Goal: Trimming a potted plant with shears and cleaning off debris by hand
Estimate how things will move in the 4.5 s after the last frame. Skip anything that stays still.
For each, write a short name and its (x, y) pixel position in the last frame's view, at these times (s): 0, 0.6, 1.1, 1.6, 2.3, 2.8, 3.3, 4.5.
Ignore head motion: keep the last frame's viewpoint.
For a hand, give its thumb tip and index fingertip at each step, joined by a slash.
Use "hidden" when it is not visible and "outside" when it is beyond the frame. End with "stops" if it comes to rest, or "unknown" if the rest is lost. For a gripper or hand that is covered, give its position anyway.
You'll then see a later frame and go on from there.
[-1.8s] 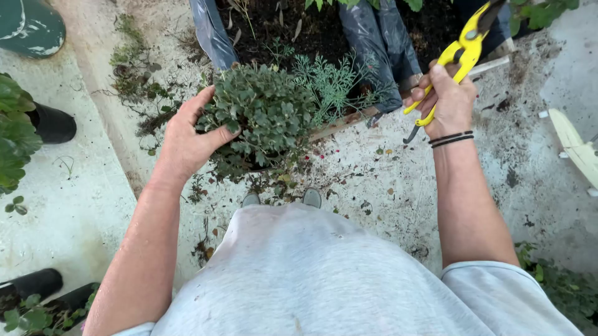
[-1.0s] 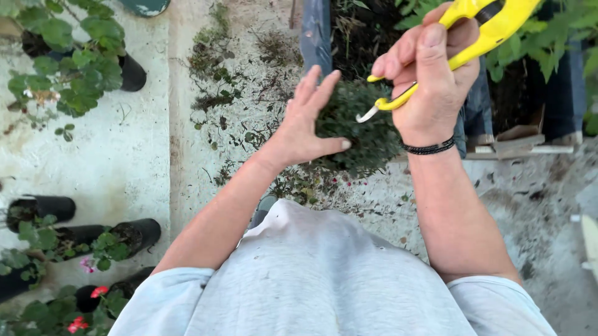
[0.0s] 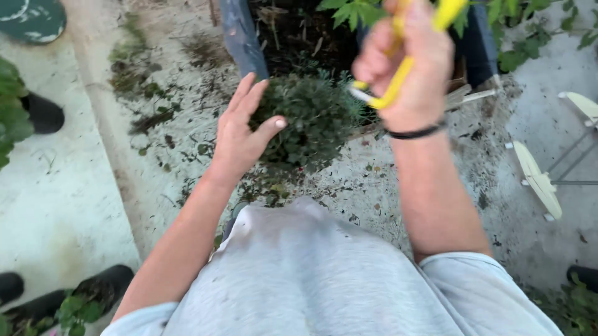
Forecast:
yellow pruning shears: (420, 26) (440, 92) (435, 87) (439, 95) stops
bushy plant in red pot: (301, 124) (307, 119) (309, 117) (315, 121) (299, 124) (296, 121) (300, 132) (281, 99)
left hand: (283, 120)/(265, 83) (286, 118)/(265, 81) (285, 111)/(263, 80) (292, 115)/(270, 82) (281, 125)/(265, 87) (279, 125)/(262, 87) (281, 123)/(263, 86) (257, 127)/(254, 101)
right hand: (402, 11)/(387, 19) (437, 111)/(450, 105) (433, 108)/(445, 104) (397, 116)/(392, 120) (286, 78)/(296, 78) (240, 65)/(263, 57) (180, 69)/(124, 31) (295, 141)/(305, 135)

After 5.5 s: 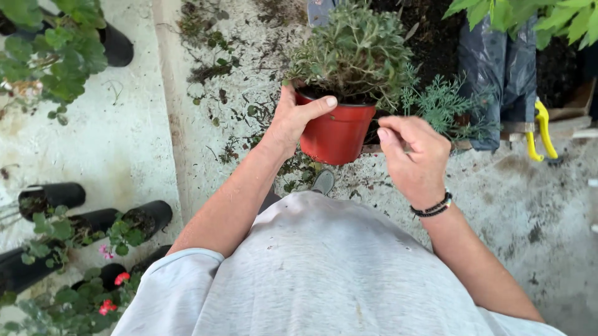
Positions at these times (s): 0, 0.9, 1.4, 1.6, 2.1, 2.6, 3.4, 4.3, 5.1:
bushy plant in red pot: (346, 86) (322, 71) (328, 76) (328, 79) (327, 75) (329, 75) (327, 73) (332, 75) (327, 74)
left hand: (341, 104)/(316, 84) (312, 87)/(306, 70) (322, 94)/(309, 72) (325, 97)/(311, 74) (309, 87)/(303, 70) (331, 89)/(314, 67) (321, 89)/(308, 70) (329, 88)/(312, 71) (332, 90)/(315, 71)
right hand: (384, 128)/(379, 122) (345, 78)/(355, 81) (349, 78)/(344, 71) (342, 83)/(341, 82) (343, 73)/(342, 70) (325, 68)/(329, 59) (350, 54)/(335, 51) (359, 87)/(358, 79) (357, 69)/(355, 68)

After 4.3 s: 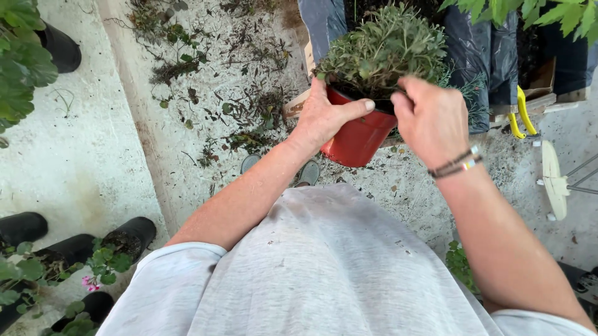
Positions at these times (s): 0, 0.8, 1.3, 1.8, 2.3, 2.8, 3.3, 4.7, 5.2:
bushy plant in red pot: (372, 86) (367, 85) (371, 88) (370, 85) (371, 87) (374, 87) (370, 89) (382, 120) (384, 108)
left hand: (377, 102)/(343, 80) (381, 104)/(347, 81) (374, 112)/(346, 80) (365, 103)/(338, 83) (368, 107)/(340, 83) (383, 111)/(351, 90) (389, 108)/(355, 83) (390, 133)/(354, 103) (391, 133)/(354, 88)
right hand: (399, 96)/(396, 87) (394, 77)/(390, 75) (382, 91)/(381, 92) (445, 83)/(435, 89) (402, 104)/(399, 95) (395, 85)/(400, 84) (391, 87)/(385, 87) (322, 80)/(320, 45) (334, 47)/(333, 50)

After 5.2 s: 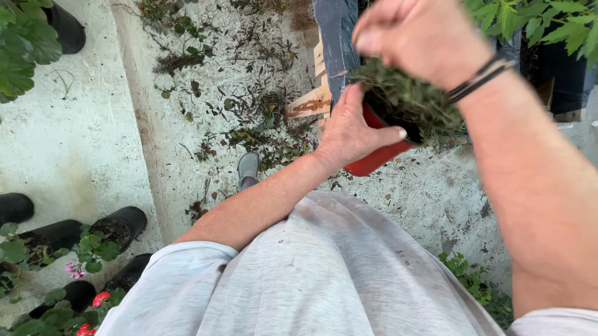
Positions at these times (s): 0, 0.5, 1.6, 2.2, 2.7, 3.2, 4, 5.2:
bushy plant in red pot: (397, 107) (398, 99) (390, 89) (381, 93) (385, 97) (388, 94) (401, 98) (418, 103)
left hand: (404, 131)/(368, 87) (392, 119)/(369, 81) (388, 106)/(362, 82) (378, 113)/(360, 81) (382, 122)/(363, 82) (368, 116)/(355, 83) (366, 105)/(363, 78) (430, 94)/(423, 49)

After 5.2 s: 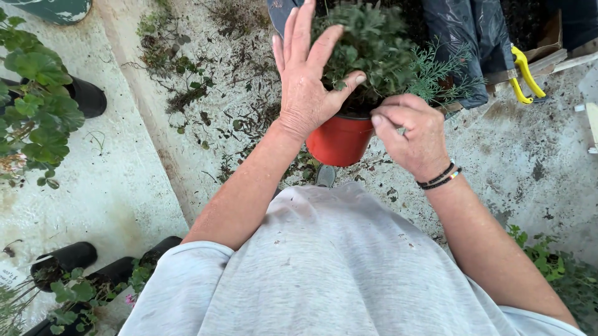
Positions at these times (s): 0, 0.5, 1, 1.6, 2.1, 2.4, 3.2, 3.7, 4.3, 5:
bushy plant in red pot: (355, 86) (354, 82) (338, 81) (337, 85) (355, 86) (368, 90) (372, 97) (374, 96) (383, 96) (357, 96)
left hand: (365, 74)/(343, 33) (359, 73)/(325, 28) (331, 71)/(274, 40) (318, 72)/(276, 52) (340, 77)/(297, 58) (356, 91)/(317, 69) (387, 119)/(321, 59) (395, 108)/(322, 49) (364, 88)/(328, 55) (335, 92)/(314, 63)
right hand: (378, 114)/(374, 114) (371, 93)/(383, 110) (351, 121)/(349, 121) (418, 87)/(404, 84) (369, 127)/(373, 107) (383, 136)/(398, 111) (377, 144)/(387, 140) (370, 144)/(377, 125) (398, 151)/(389, 141) (390, 78)/(362, 62)

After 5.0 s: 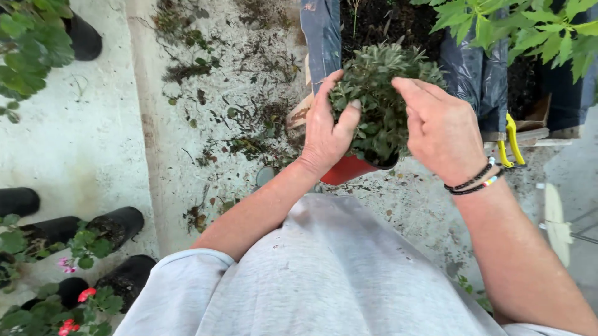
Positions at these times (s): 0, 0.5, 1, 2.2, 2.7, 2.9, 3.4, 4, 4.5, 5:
bushy plant in red pot: (374, 114) (383, 116) (383, 126) (373, 126) (375, 125) stops
left hand: (355, 103)/(340, 70) (363, 117)/(348, 81) (361, 125)/(349, 92) (363, 123)/(350, 88) (361, 124)/(346, 86) (361, 124)/(346, 87) (364, 125)/(350, 87) stops
right hand: (412, 104)/(391, 81) (412, 115)/(404, 93) (416, 116)/(417, 103) (393, 129)/(381, 99) (399, 108)/(398, 110) (439, 78)/(434, 73) (388, 112)/(383, 90) (408, 40)/(413, 51) (360, 67)/(356, 34) (395, 110)/(398, 93)

